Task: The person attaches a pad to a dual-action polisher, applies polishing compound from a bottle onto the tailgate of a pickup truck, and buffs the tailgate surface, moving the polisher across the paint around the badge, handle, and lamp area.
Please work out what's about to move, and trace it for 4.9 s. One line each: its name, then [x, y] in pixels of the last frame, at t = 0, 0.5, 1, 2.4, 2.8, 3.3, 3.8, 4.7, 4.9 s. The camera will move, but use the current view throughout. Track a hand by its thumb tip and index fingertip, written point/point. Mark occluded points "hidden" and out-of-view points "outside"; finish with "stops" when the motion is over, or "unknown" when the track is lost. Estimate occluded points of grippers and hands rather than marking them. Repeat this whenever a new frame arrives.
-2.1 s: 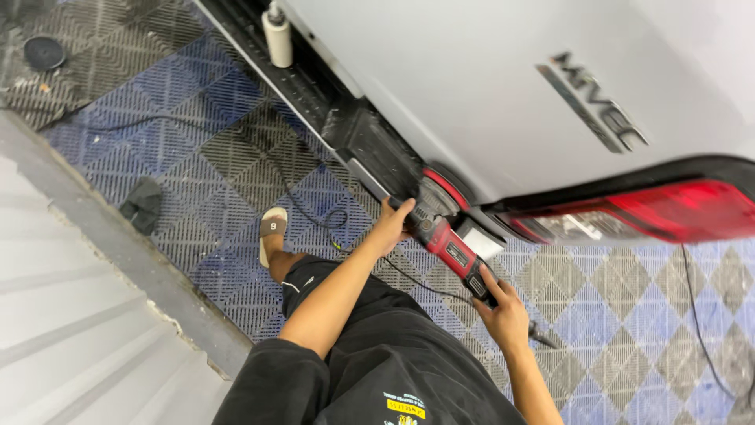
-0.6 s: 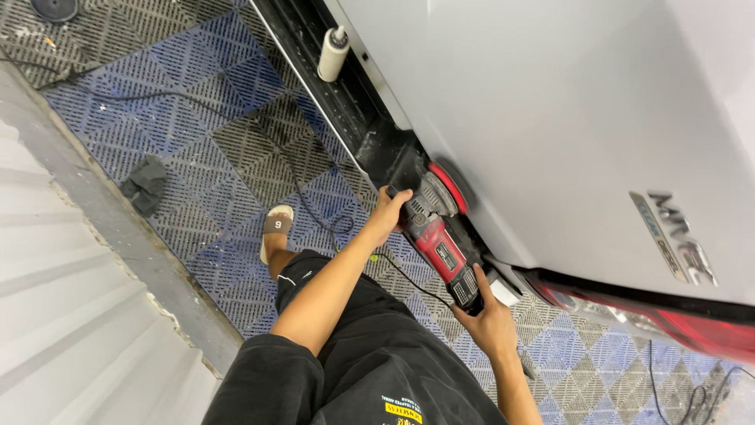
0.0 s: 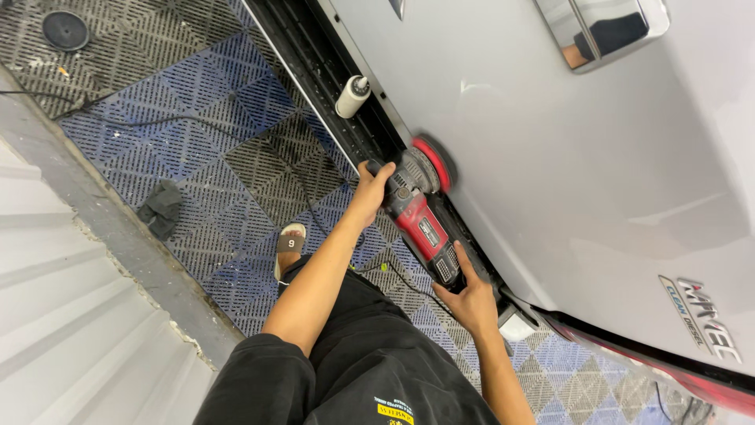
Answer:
red and black dual-action polisher: [416, 217] [460, 268] [535, 340] [519, 313] [549, 347] [562, 339] [498, 241] [521, 294] [477, 247]
left hand: [394, 160]/[382, 158] [435, 220]/[416, 210] [510, 302]/[481, 271] [493, 279]/[464, 245] [520, 318]/[492, 283] [542, 313]/[505, 263] [483, 199]/[435, 143] [518, 269]/[471, 212] [470, 207]/[425, 162]
right hand: [434, 287]/[461, 239] [481, 341]/[505, 293] [554, 411]/[579, 366] [534, 382]/[559, 339] [575, 422]/[597, 377] [577, 410]/[606, 365] [507, 324]/[544, 274] [517, 356]/[548, 313] [487, 322]/[520, 277]

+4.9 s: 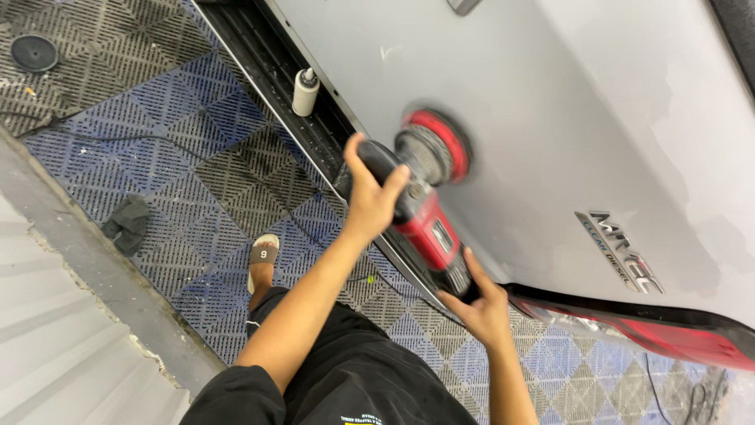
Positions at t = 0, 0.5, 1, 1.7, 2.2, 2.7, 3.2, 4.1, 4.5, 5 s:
red and black dual-action polisher: [422, 218] [461, 280] [393, 214] [441, 290] [459, 309] [497, 354] [491, 349] [502, 362] [475, 332] [483, 343]
left hand: [406, 173]/[362, 135] [439, 247]/[402, 214] [371, 176]/[344, 159] [425, 254]/[388, 229] [439, 272]/[410, 247] [465, 317]/[451, 308] [461, 306]/[452, 306] [471, 314]/[470, 318] [443, 288]/[436, 289] [453, 299]/[447, 299]
right hand: [442, 298]/[471, 250] [480, 350]/[503, 305] [418, 288]/[437, 242] [460, 357]/[475, 314] [479, 378]/[496, 336] outside/[546, 390] outside/[541, 389] outside/[549, 407] [523, 420]/[526, 374] outside/[534, 391]

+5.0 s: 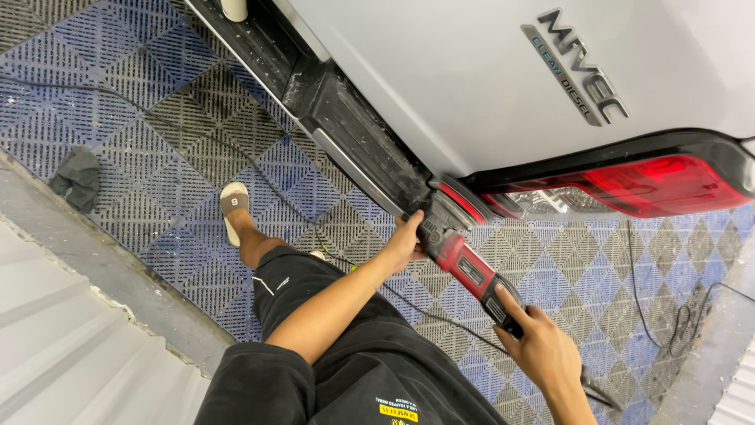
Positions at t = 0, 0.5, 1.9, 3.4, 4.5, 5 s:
red and black dual-action polisher: [453, 251] [481, 270] [419, 217] [337, 134] [424, 213] [445, 209]
left hand: [422, 213]/[418, 218] [449, 232]/[457, 240] [388, 178]/[378, 181] [309, 87]/[306, 99] [396, 173]/[363, 169] [411, 172]/[373, 162]
right hand: [499, 333]/[504, 288] [530, 352]/[529, 304] [455, 294]/[462, 251] [364, 209]/[372, 161] [458, 283]/[468, 243] [482, 280]/[494, 238]

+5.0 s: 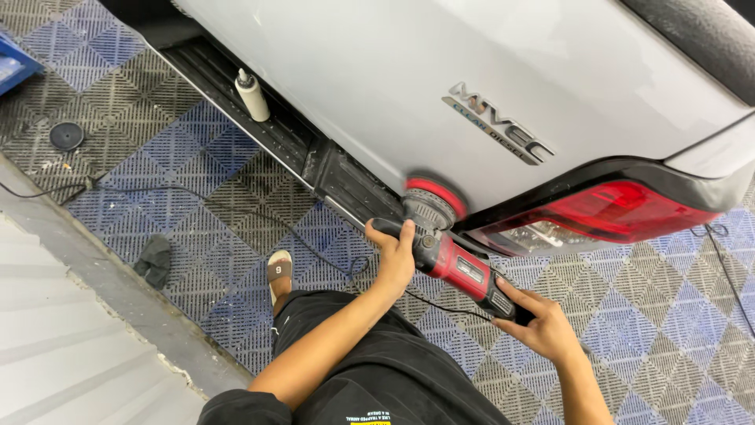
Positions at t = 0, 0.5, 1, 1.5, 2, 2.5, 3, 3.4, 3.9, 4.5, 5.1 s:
red and black dual-action polisher: [446, 255] [411, 224] [339, 158] [397, 150] [335, 157] [377, 205] [305, 164] [373, 212] [340, 175] [431, 229] [450, 240]
left hand: [407, 224]/[377, 218] [373, 187]/[346, 181] [296, 113]/[269, 107] [334, 104]/[283, 40] [290, 103]/[258, 97] [343, 165]/[320, 161] [276, 128]/[271, 132] [344, 177]/[328, 178] [307, 140]/[286, 137] [396, 195]/[356, 169] [437, 209]/[387, 169]
right hand: [496, 325]/[500, 278] [454, 295]/[462, 248] [382, 236]/[396, 189] [423, 267]/[458, 219] [381, 242]/[401, 195] [410, 271]/[426, 228] [335, 225]/[339, 183] [404, 277]/[413, 230] [379, 245]/[387, 201] [465, 307]/[485, 263] [464, 313]/[502, 259]

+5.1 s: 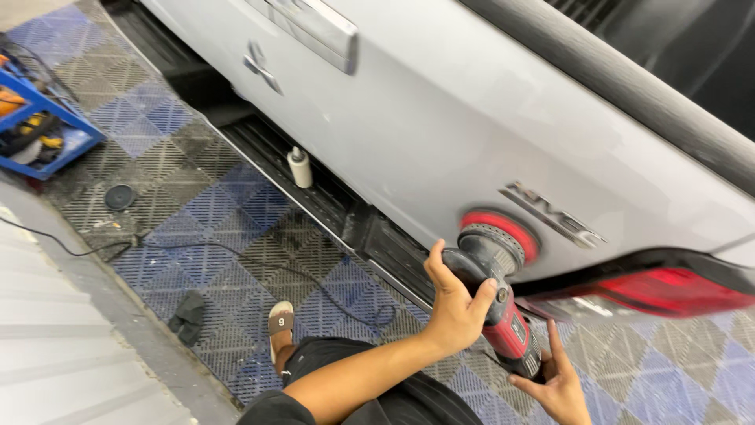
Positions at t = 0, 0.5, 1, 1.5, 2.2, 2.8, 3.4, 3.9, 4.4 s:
red and black dual-action polisher: [497, 307] [340, 234] [215, 185] [186, 173] [161, 201] [159, 208] [156, 207] [150, 207] [150, 203]
white polishing compound bottle: [301, 169] [301, 169] [301, 169] [275, 169] [290, 230] [228, 108] [232, 150] [213, 134] [264, 173]
left hand: [490, 282]/[439, 243] [310, 215]/[284, 192] [213, 176]/[215, 165] [182, 165]/[192, 159] [157, 189]/[172, 181] [156, 201]/[170, 187] [153, 197]/[167, 185] [146, 196]/[161, 184] [148, 188]/[163, 179]
right hand: [511, 379]/[545, 323] [352, 314]/[380, 272] [279, 197]/[285, 199] [260, 159]/[280, 149] [267, 203]/[295, 210] [215, 111]/[249, 73] [229, 176]/[264, 136] [216, 157]/[238, 117] [269, 197]/[294, 160]

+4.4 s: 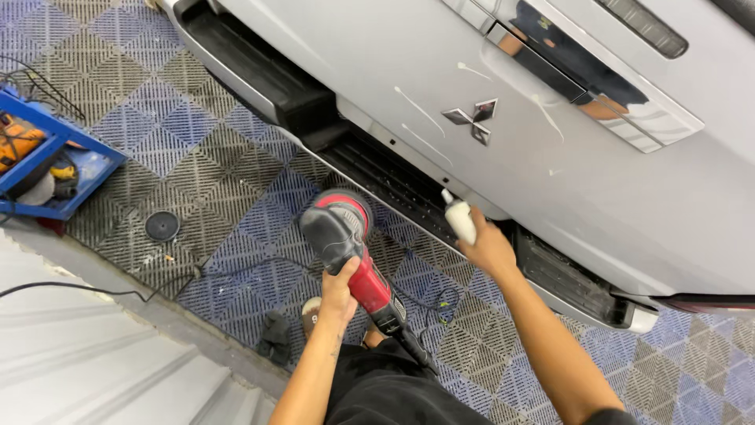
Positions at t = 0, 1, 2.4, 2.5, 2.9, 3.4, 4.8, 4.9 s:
red and black dual-action polisher: [356, 269] [389, 266] [488, 228] [507, 224] [547, 220] [526, 211] [522, 204] [524, 203]
white polishing compound bottle: [461, 222] [473, 245] [520, 223] hidden hidden hidden hidden hidden
left hand: [358, 256]/[354, 240] [392, 256]/[382, 239] [505, 231]/[489, 205] [526, 229]/[506, 198] [538, 191]/[499, 165] [517, 180]/[479, 148] [507, 172]/[464, 149] [508, 169]/[466, 146]
right hand: [456, 242]/[474, 201] [455, 245]/[473, 222] [499, 294]/[512, 242] [512, 283]/[530, 243] [560, 274]/[583, 241] [540, 268]/[565, 235] [549, 271]/[564, 228] [548, 271]/[564, 227]

